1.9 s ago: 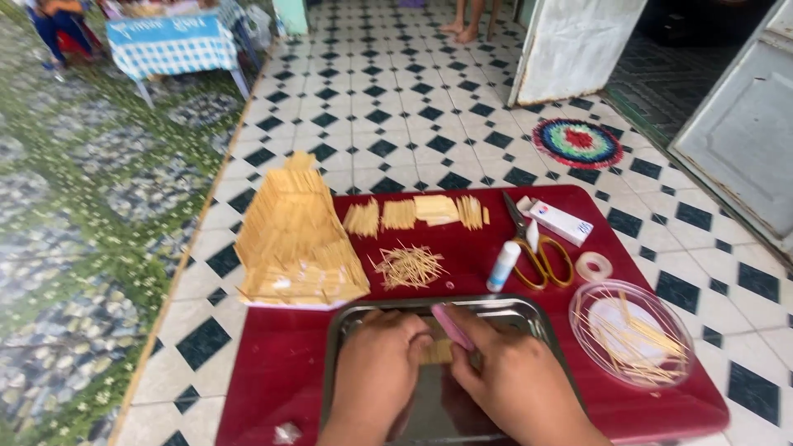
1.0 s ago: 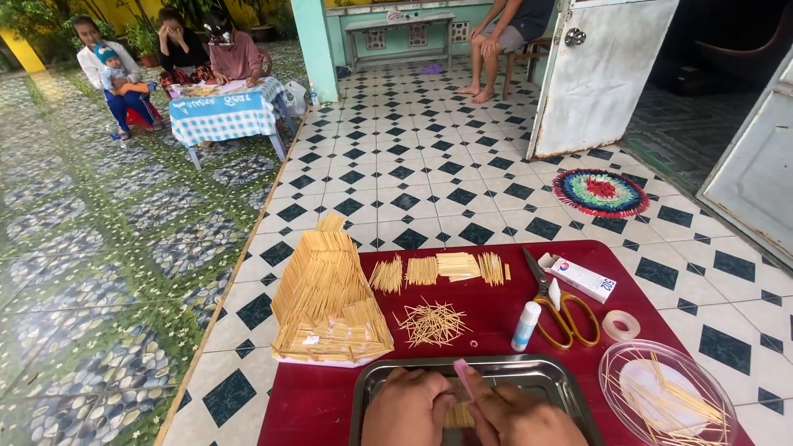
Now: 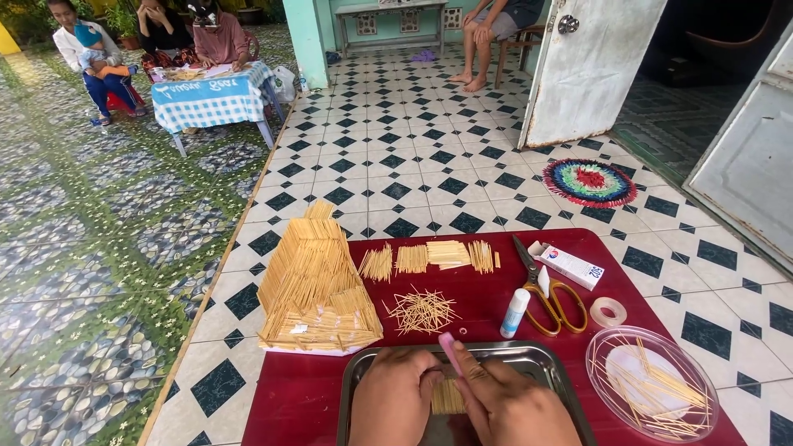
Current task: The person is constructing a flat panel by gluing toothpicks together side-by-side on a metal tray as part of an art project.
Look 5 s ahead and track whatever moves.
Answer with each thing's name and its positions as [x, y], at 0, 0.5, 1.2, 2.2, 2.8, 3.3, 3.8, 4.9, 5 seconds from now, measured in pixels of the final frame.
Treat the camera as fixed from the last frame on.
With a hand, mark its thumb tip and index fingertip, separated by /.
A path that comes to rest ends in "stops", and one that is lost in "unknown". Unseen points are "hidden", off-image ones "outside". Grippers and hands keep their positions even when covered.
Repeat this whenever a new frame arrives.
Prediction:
small pink plastic tool: [450, 352] [451, 350] [450, 367] [454, 361] [452, 371] hidden hidden [455, 360] [455, 361]
left hand: [440, 373]/[438, 371] [439, 374]/[436, 371] [436, 387]/[436, 381] [439, 395]/[435, 395] [442, 399]/[441, 397] [454, 411]/[447, 388] [456, 399]/[450, 376] [441, 385]/[443, 376] [439, 385]/[442, 376]

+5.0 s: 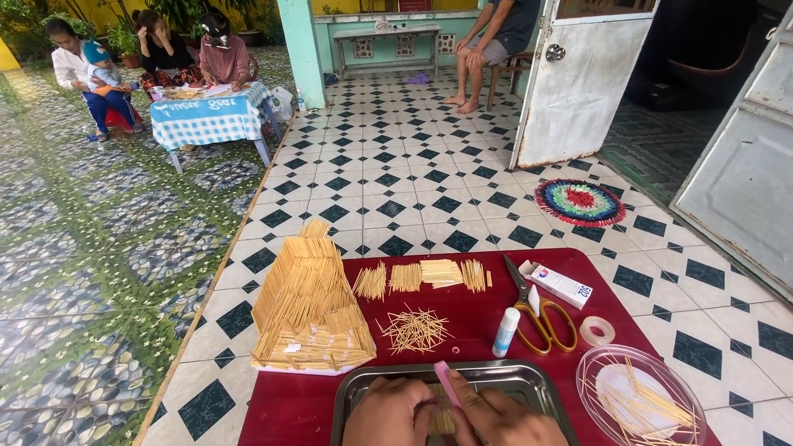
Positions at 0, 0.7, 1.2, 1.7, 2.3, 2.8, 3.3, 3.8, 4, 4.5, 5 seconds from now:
small pink plastic tool: [446, 383] [457, 367] [467, 372] [460, 417] [450, 429] [434, 437] [433, 437] [439, 436] [441, 434] [469, 407] [480, 382]
clear plastic protractor: hidden hidden [433, 382] [397, 350] [393, 351] [393, 352] [393, 351] [393, 350] [392, 351] [394, 350] [455, 381]
left hand: [430, 408]/[433, 399] [433, 399]/[432, 396] [424, 396]/[425, 390] [386, 366]/[393, 372] [385, 363]/[392, 368] [385, 363]/[391, 370] [384, 363]/[390, 368] [383, 363]/[390, 370] [383, 363]/[390, 369] [381, 366]/[388, 370] [450, 402]/[448, 400]
right hand: [452, 413]/[444, 367] [462, 402]/[452, 352] [470, 402]/[465, 356] [480, 436]/[471, 417] [467, 443]/[464, 425] outside/[443, 430] outside/[441, 430] outside/[454, 431] outside/[456, 432] [483, 430]/[472, 419] [478, 405]/[475, 399]

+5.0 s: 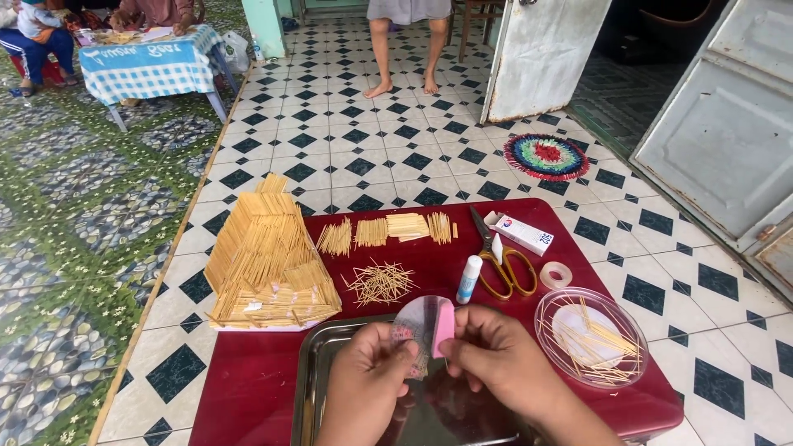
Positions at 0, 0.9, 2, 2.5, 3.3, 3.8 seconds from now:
small pink plastic tool: [444, 327] [586, 262] [539, 261] [526, 273] stops
clear plastic protractor: [419, 327] [562, 280] hidden [556, 269] stops
left hand: [415, 347]/[413, 345] [405, 337]/[412, 336] [385, 332]/[396, 329] [362, 320]/[371, 317] [338, 396]/[331, 419] [331, 413]/[314, 427]
right hand: [442, 348]/[439, 342] [583, 276]/[577, 281] [533, 269]/[540, 274] [519, 281]/[539, 280] [544, 309]/[531, 305] [492, 339]/[479, 341]

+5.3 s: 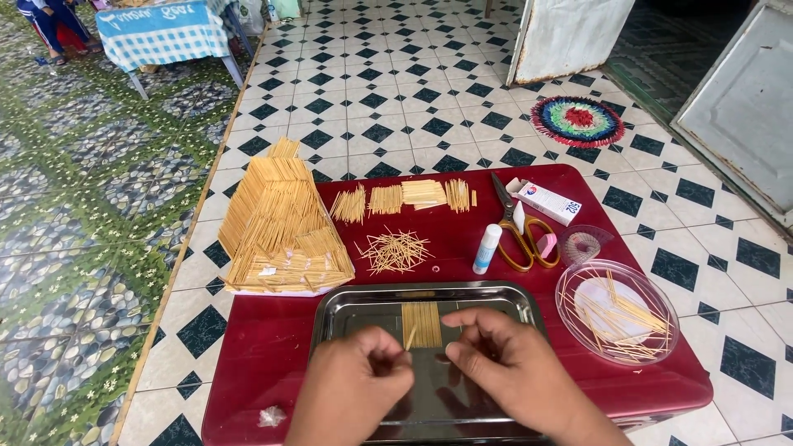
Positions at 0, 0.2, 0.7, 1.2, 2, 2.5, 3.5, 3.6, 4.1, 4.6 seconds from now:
single wooden toothpick: [410, 338] [423, 337] [435, 345] [415, 332] [408, 326] [422, 340] hidden hidden [413, 336] [348, 315]
left hand: [404, 372]/[405, 377] [416, 360]/[420, 357] [425, 351]/[433, 342] [437, 340]/[439, 337] [420, 337]/[419, 349] [421, 341]/[421, 349] [432, 348]/[430, 353] [433, 349]/[433, 354] [431, 343]/[430, 347] [363, 324]/[362, 330]
right hand: [454, 353]/[443, 324] [445, 357]/[437, 315] [442, 351]/[438, 329] [437, 349]/[440, 351] [451, 362]/[431, 354] [450, 363]/[430, 342] [452, 359]/[425, 328] [453, 359]/[429, 330] [447, 370]/[430, 357] [482, 347]/[480, 366]

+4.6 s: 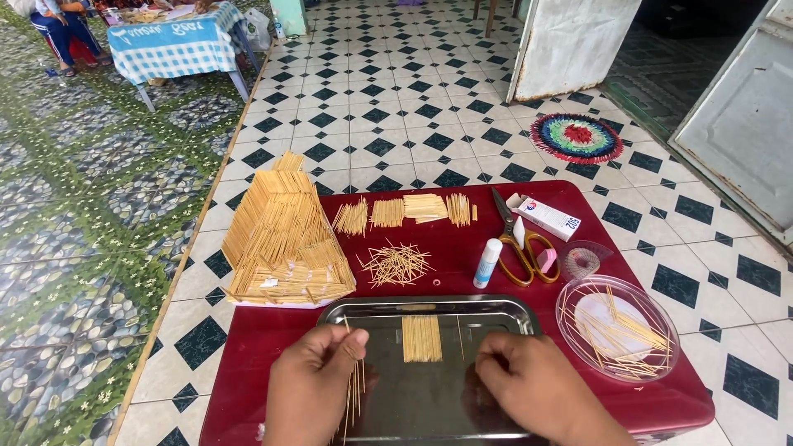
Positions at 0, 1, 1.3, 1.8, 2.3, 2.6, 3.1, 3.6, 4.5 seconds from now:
single wooden toothpick: [348, 327] [444, 363] [462, 338] [457, 348] [455, 352] [455, 351] [455, 327] [442, 332] [438, 334]
left hand: [364, 336]/[362, 343] [443, 370]/[441, 363] [462, 352]/[457, 354] [452, 355]/[438, 365] [440, 361]/[434, 367] [444, 355]/[437, 366] [429, 357]/[432, 333] [427, 358]/[431, 342] [424, 377]/[441, 332]
right hand: [482, 361]/[480, 381] [452, 372]/[448, 370] [471, 347]/[466, 346] [461, 351]/[462, 353] [459, 354]/[460, 358] [457, 355]/[460, 357] [469, 336]/[469, 338] [454, 352]/[452, 349] [452, 355]/[464, 367]

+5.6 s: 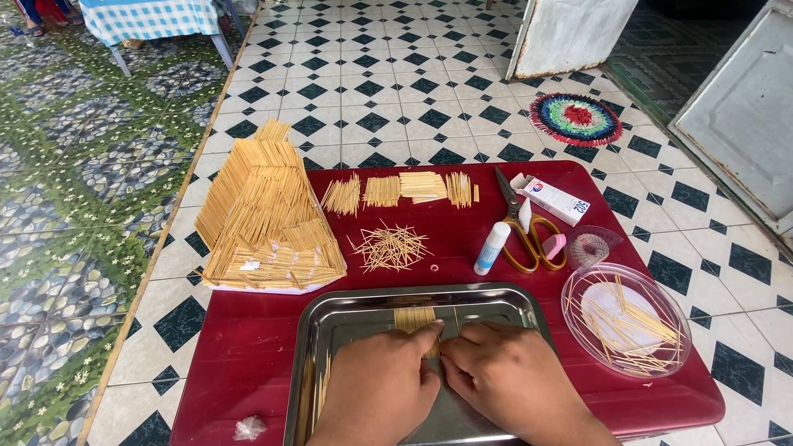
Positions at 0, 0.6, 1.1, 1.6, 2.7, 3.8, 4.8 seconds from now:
left hand: [424, 368]/[438, 325] [421, 372]/[439, 326] [418, 374]/[439, 326] [420, 373]/[439, 328] [425, 384]/[426, 385] [424, 385]/[428, 382] [422, 384]/[435, 374]
right hand: [448, 356]/[452, 354] [447, 356]/[452, 353] [446, 356]/[454, 355] [453, 357]/[445, 350] [458, 336]/[438, 312] [462, 335]/[435, 306] [463, 346]/[449, 326]

